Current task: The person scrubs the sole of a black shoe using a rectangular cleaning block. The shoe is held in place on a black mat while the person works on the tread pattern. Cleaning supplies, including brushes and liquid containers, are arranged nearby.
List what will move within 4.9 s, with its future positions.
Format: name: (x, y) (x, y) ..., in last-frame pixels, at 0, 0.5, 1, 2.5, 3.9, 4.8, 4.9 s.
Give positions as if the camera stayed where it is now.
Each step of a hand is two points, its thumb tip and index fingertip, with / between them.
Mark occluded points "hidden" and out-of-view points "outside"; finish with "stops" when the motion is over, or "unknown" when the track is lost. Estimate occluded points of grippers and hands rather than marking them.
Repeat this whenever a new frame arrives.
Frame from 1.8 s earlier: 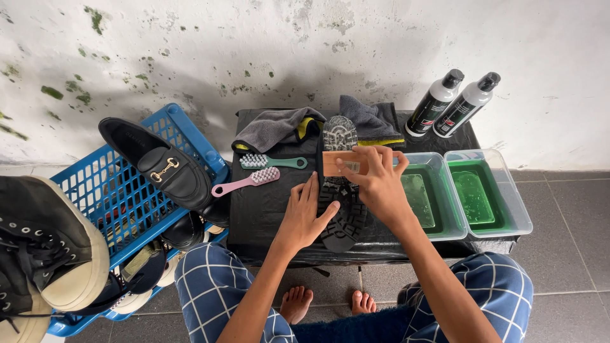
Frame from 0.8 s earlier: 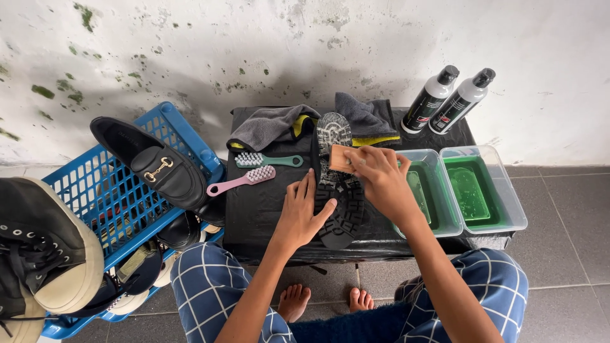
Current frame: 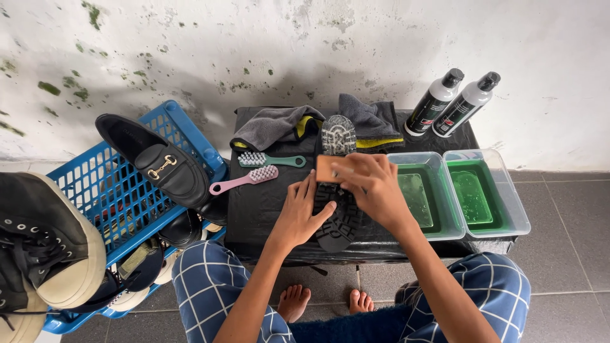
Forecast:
rectangular wooden scrub brush: (343, 170) (342, 175) (350, 166) (347, 177) (337, 162) (355, 161) (362, 158)
right hand: (342, 182)/(332, 168) (341, 184)/(335, 171) (347, 176)/(341, 161) (345, 190)/(351, 161) (303, 175)/(354, 134) (330, 183)/(359, 137) (336, 175)/(363, 135)

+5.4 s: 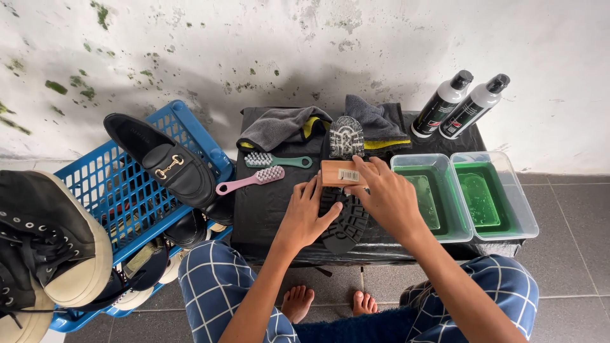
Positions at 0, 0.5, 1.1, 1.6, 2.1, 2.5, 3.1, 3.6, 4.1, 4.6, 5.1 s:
rectangular wooden scrub brush: (350, 173) (354, 172) (360, 174) (363, 170) (365, 177) (363, 178) (357, 175) (360, 169) (355, 164) (354, 172) (361, 178)
right hand: (350, 189)/(356, 158) (358, 187)/(352, 176) (365, 192)/(353, 171) (367, 187)/(354, 165) (366, 192)/(356, 164) (361, 193)/(352, 165) (361, 190)/(351, 167) (364, 184)/(353, 163) (363, 169)/(346, 165) (357, 187)/(347, 167) (364, 195)/(353, 169)

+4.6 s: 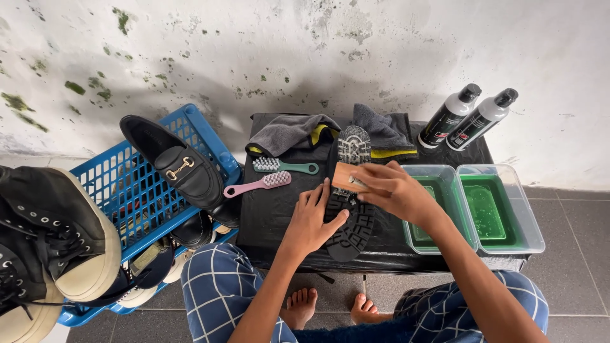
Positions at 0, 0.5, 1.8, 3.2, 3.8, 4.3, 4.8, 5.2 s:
rectangular wooden scrub brush: (359, 180) (366, 187) (367, 178) (383, 178) (386, 174) (387, 174) (382, 184) (383, 177)
right hand: (362, 196)/(352, 175) (369, 203)/(358, 178) (371, 194)/(359, 170) (387, 194)/(375, 174) (393, 188)/(378, 172) (395, 190)/(379, 169) (384, 200)/(370, 179) (385, 192)/(372, 173)

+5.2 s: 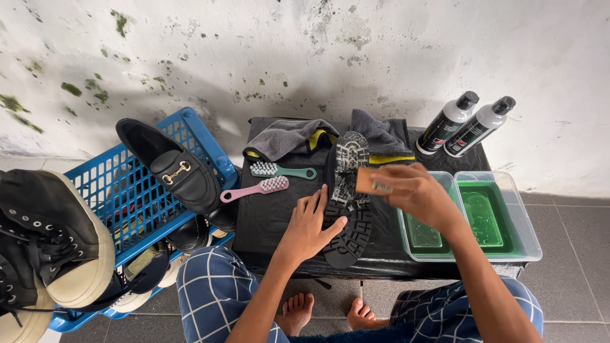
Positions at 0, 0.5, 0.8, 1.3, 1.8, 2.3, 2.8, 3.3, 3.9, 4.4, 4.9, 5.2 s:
rectangular wooden scrub brush: (383, 183) (370, 192) (366, 191) (366, 184) (368, 182) (362, 185) (363, 193) (362, 184) (364, 183) (362, 187) stops
right hand: (385, 198)/(372, 178) (370, 208)/(359, 185) (368, 207)/(357, 185) (370, 201)/(360, 178) (372, 199)/(363, 177) (366, 202)/(356, 181) (364, 210)/(356, 186) (364, 202)/(357, 177) (366, 200)/(355, 176) (367, 203)/(356, 176) (367, 207)/(358, 182) (368, 203)/(356, 183)

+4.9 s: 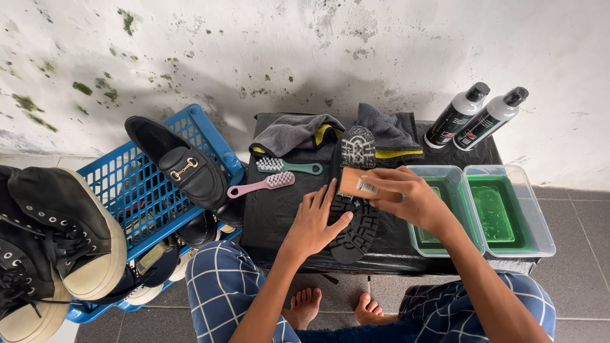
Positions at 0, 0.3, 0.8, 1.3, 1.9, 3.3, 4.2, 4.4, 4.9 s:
right hand: (372, 204)/(363, 179) (374, 199)/(362, 179) (375, 187)/(361, 171) (374, 200)/(364, 175) (372, 200)/(364, 178) (374, 200)/(364, 178) (377, 203)/(367, 178) (376, 203)/(365, 179) (382, 194)/(371, 172)

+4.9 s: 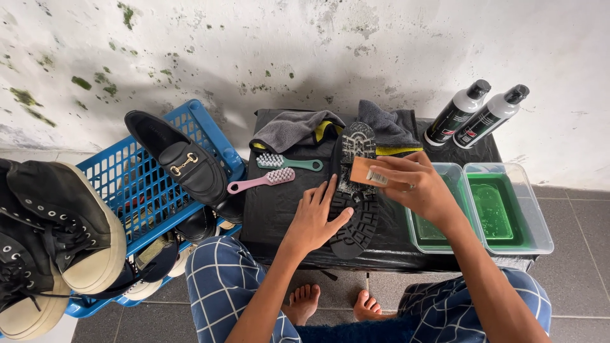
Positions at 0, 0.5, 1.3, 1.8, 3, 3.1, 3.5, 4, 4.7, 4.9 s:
right hand: (384, 191)/(373, 169) (373, 197)/(362, 175) (379, 176)/(363, 170) (379, 188)/(368, 172) (373, 199)/(362, 177) (375, 199)/(364, 174) (383, 192)/(373, 168) (374, 188)/(367, 172) (388, 194)/(381, 172) (392, 199)/(383, 177)

